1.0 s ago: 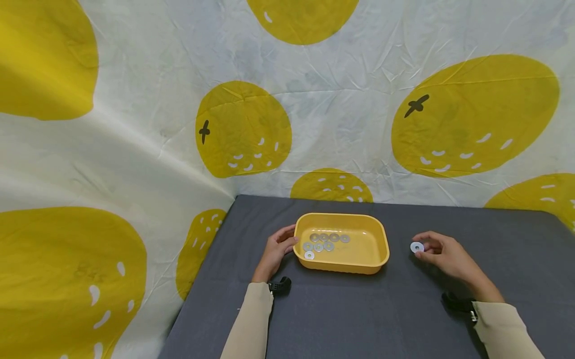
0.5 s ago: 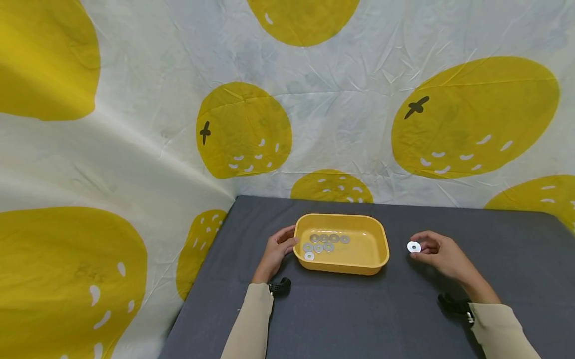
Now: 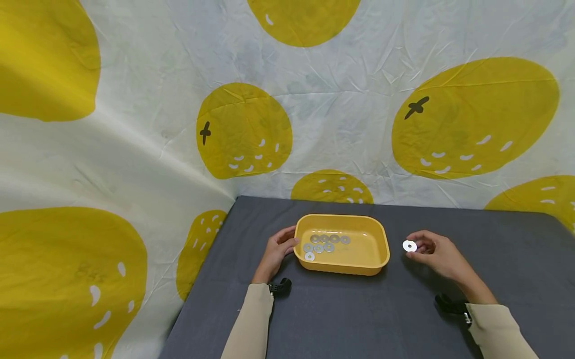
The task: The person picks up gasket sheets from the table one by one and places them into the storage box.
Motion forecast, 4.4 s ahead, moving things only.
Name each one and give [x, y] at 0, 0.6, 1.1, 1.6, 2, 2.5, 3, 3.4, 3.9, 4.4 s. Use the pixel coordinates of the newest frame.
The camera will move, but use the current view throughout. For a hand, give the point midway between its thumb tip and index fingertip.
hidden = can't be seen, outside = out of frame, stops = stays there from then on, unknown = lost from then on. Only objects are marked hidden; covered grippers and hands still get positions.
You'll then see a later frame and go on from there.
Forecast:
round silver metal gasket: [410, 246] [405, 245] [402, 245] [397, 241] [390, 236] [375, 234] [357, 235] [344, 236] [334, 240] [327, 246]
right hand: [414, 249] [411, 248] [407, 247] [401, 243] [394, 238] [380, 236] [362, 238] [348, 241] [338, 244] [331, 248]

